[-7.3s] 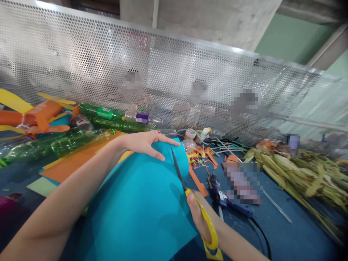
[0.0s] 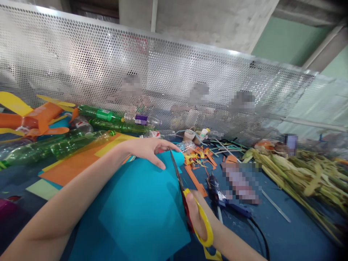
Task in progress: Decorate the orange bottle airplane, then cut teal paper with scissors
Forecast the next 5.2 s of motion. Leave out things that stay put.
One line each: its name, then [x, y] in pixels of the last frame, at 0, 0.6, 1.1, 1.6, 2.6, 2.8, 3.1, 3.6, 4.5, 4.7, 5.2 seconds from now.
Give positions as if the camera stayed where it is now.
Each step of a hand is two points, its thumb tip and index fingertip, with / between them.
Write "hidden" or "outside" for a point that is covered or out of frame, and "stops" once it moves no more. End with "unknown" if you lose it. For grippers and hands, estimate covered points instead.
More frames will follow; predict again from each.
large teal paper sheet: [136, 210] [136, 211] [130, 213] [123, 214] [123, 214] [123, 214] [123, 214] [123, 214] [128, 203] [131, 202] [133, 196]
teal paper strip: hidden hidden [170, 169] [163, 173] [183, 173] [199, 193] [194, 188] [190, 184] [183, 179] stops
scissors with yellow and red handles: [185, 193] [186, 192] [193, 181] [192, 171] [195, 165] [193, 164] [191, 162] [190, 167] stops
left hand: [166, 171]/[181, 152] [165, 169]/[181, 151] [158, 168]/[175, 153] [149, 151]/[153, 149] [172, 148]/[179, 143] [177, 158]/[183, 156] [176, 169]/[182, 161] [173, 175]/[174, 167] [125, 259]/[132, 233] outside/[122, 228] [107, 235]/[120, 225]
right hand: [185, 191]/[187, 210] [182, 188]/[190, 208] [191, 178]/[191, 199] [193, 177]/[196, 180] [192, 171]/[193, 169] unknown

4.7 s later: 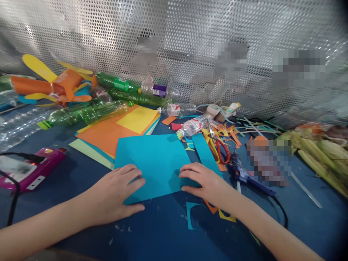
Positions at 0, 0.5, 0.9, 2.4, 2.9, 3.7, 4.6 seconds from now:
large teal paper sheet: [153, 165] [155, 160] [155, 157] [153, 154] stops
left hand: [143, 205]/[146, 183] [135, 186]/[145, 181] [132, 176]/[134, 173] [130, 169]/[134, 159] [129, 173]/[136, 171] [138, 179]/[136, 176] [146, 188]/[158, 177]
right hand: [183, 187]/[179, 179] [181, 198]/[177, 177] [188, 172]/[187, 170] [185, 161]/[190, 164] [185, 163]/[190, 165] [186, 162]/[189, 166] [174, 184]/[162, 176]

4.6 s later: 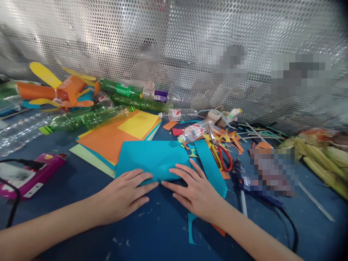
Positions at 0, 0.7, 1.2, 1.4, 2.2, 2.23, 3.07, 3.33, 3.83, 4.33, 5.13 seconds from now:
large teal paper sheet: [154, 161] [155, 162] [156, 163] [157, 163] [155, 163] [155, 163] [155, 164] [157, 162] [192, 131] [191, 137] [183, 143]
left hand: [146, 198]/[159, 185] [140, 186]/[139, 195] [127, 182]/[107, 193] [122, 183]/[100, 195] [153, 201]/[161, 186] [154, 201]/[161, 186] [120, 184]/[114, 191] [132, 185]/[146, 159] [199, 145]/[205, 138] [183, 132]/[172, 116] [173, 136]/[172, 134]
right hand: [175, 193]/[163, 184] [191, 183]/[185, 186] [200, 179]/[198, 188] [201, 179]/[198, 188] [174, 198]/[162, 184] [174, 197]/[162, 184] [190, 178]/[186, 172] [184, 180]/[179, 163] [210, 159]/[208, 156] [216, 154]/[215, 150] [211, 156]/[208, 159]

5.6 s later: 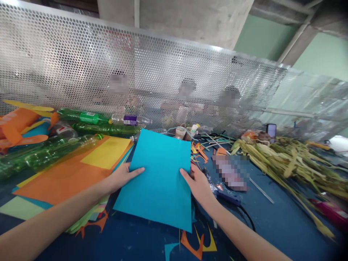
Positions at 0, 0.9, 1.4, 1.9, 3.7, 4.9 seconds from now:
large teal paper sheet: [159, 176] [154, 164] [144, 148] [129, 137] [137, 140] [137, 140]
scissors with yellow and red handles: [187, 164] [186, 165] [186, 163] [186, 171] hidden [180, 180]
left hand: [145, 169]/[147, 169] [142, 160]/[142, 158] [132, 152]/[133, 150] [120, 143]/[121, 141] [126, 144]/[126, 142] [126, 143]/[126, 141]
right hand: [181, 169]/[180, 168] [188, 171]/[186, 162] [182, 171]/[186, 171] [194, 163]/[179, 181] unknown

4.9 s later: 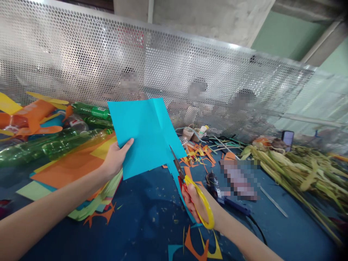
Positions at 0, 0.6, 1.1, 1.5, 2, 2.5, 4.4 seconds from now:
large teal paper sheet: [145, 137] [145, 137] [152, 141] [152, 141] [152, 141] [152, 142] [158, 151]
left hand: [134, 140]/[135, 137] [135, 139]/[134, 136] [140, 143]/[140, 141] [141, 143]/[141, 142] [141, 144]/[140, 142] [141, 143]/[141, 142] [146, 149]/[146, 147]
right hand: [184, 181]/[186, 199] [181, 182]/[186, 201] [191, 182]/[182, 197] unknown

